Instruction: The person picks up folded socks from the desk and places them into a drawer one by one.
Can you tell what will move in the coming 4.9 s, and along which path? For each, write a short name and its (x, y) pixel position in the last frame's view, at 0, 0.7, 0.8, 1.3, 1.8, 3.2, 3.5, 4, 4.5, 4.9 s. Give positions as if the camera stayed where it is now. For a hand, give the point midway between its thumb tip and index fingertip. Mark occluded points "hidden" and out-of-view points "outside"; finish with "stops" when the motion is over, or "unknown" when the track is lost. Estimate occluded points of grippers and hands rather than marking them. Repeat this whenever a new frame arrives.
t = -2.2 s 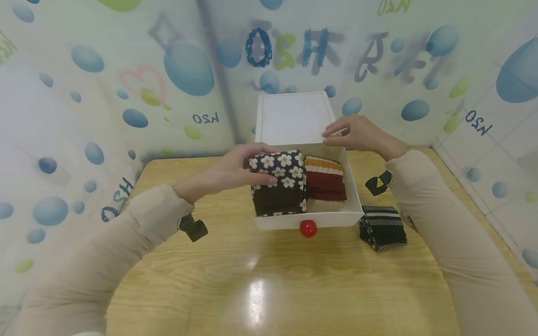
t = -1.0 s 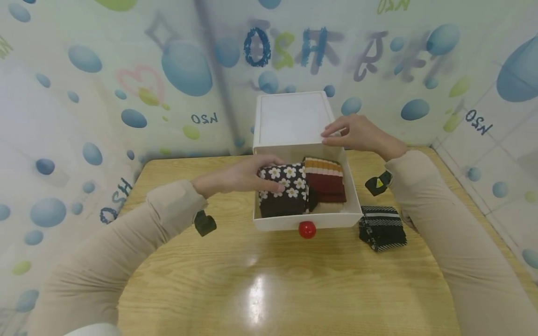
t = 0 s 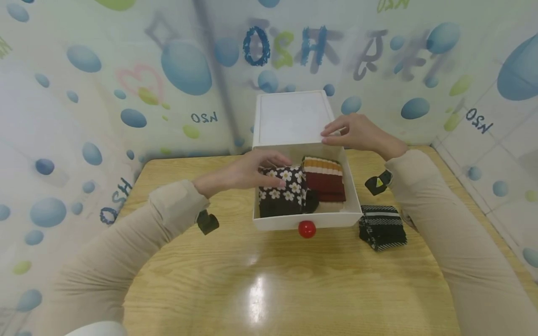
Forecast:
dark folded socks with white flowers: (283, 192) (282, 190) (282, 190) (282, 190) (282, 190) (282, 190) (282, 190) (282, 190) (282, 190) (280, 182)
white drawer with red knob: (307, 221) (307, 221) (307, 221) (307, 221) (307, 221) (307, 221) (307, 221) (307, 220) (307, 220) (305, 210)
left hand: (284, 174) (281, 166) (281, 165) (277, 161) (274, 186) (294, 241) (298, 236) (301, 234) (302, 232) (299, 221)

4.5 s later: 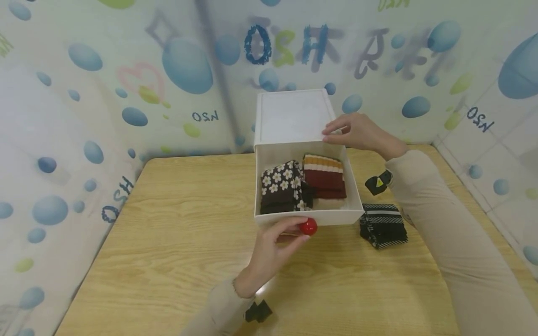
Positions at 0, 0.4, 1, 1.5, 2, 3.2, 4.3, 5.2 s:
dark folded socks with white flowers: (283, 189) (282, 180) (283, 167) (281, 159) (280, 151) hidden hidden hidden
white drawer with red knob: (308, 218) (306, 208) (306, 193) (305, 183) (302, 168) (300, 155) stops
left hand: (303, 230) (301, 219) (301, 203) (301, 190) (299, 174) (296, 159) (290, 150) (270, 139)

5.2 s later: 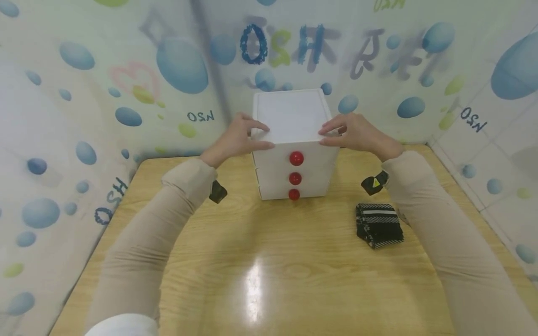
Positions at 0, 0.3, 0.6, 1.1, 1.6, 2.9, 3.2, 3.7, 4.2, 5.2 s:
white drawer with red knob: (295, 176) (295, 176) (295, 176) (295, 176) (295, 176) (292, 178) (294, 184) (299, 204) (303, 227) (302, 236)
right hand: (318, 138) (317, 138) (319, 140) (329, 159) (300, 182) (289, 182) (290, 189) (295, 210) (303, 236) (305, 250)

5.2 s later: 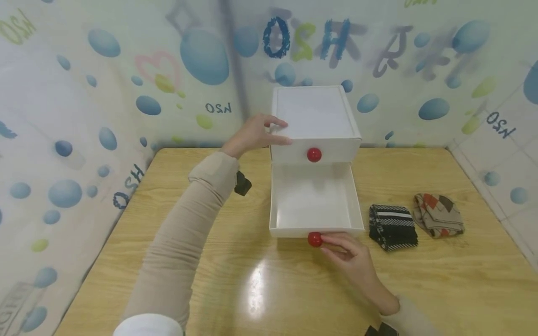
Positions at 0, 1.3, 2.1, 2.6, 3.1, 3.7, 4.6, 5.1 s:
right hand: (319, 247) (392, 206) (384, 211) (383, 211) (383, 212) (385, 213) (387, 215) (389, 216)

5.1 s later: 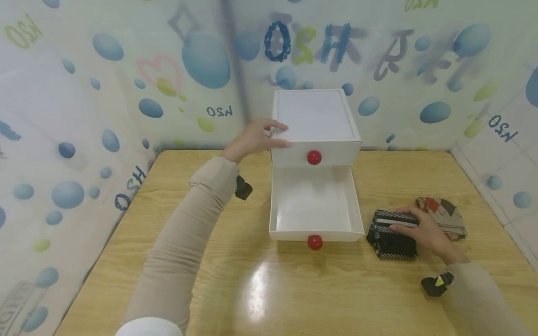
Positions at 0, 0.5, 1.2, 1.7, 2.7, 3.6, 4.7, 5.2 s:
black folded socks with white stripes: (393, 234) (394, 232) (397, 228) (403, 212) (355, 189) (314, 200) (308, 200) (309, 201)
right hand: (389, 219) (393, 217) (396, 213) (401, 196) (350, 169) (312, 181) (305, 182) (310, 177)

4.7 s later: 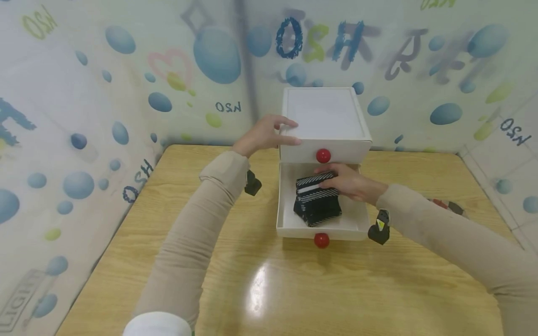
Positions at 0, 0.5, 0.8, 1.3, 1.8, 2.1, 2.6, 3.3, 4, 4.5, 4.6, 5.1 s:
white drawer with red knob: (322, 234) (322, 234) (322, 234) (322, 234) (322, 234) (322, 234) (322, 234) (322, 234) (323, 235) (324, 231) (324, 229) (323, 211)
black folded socks with white stripes: (317, 198) (317, 199) (319, 199) (319, 199) (319, 199) (319, 199) (319, 199) (319, 199) (319, 199) (319, 197) (320, 195) (318, 184)
right hand: (313, 180) (319, 175) (322, 177) (329, 180) (333, 213) (329, 232) (325, 253) (324, 250) (321, 246) (323, 241) (323, 239) (321, 218)

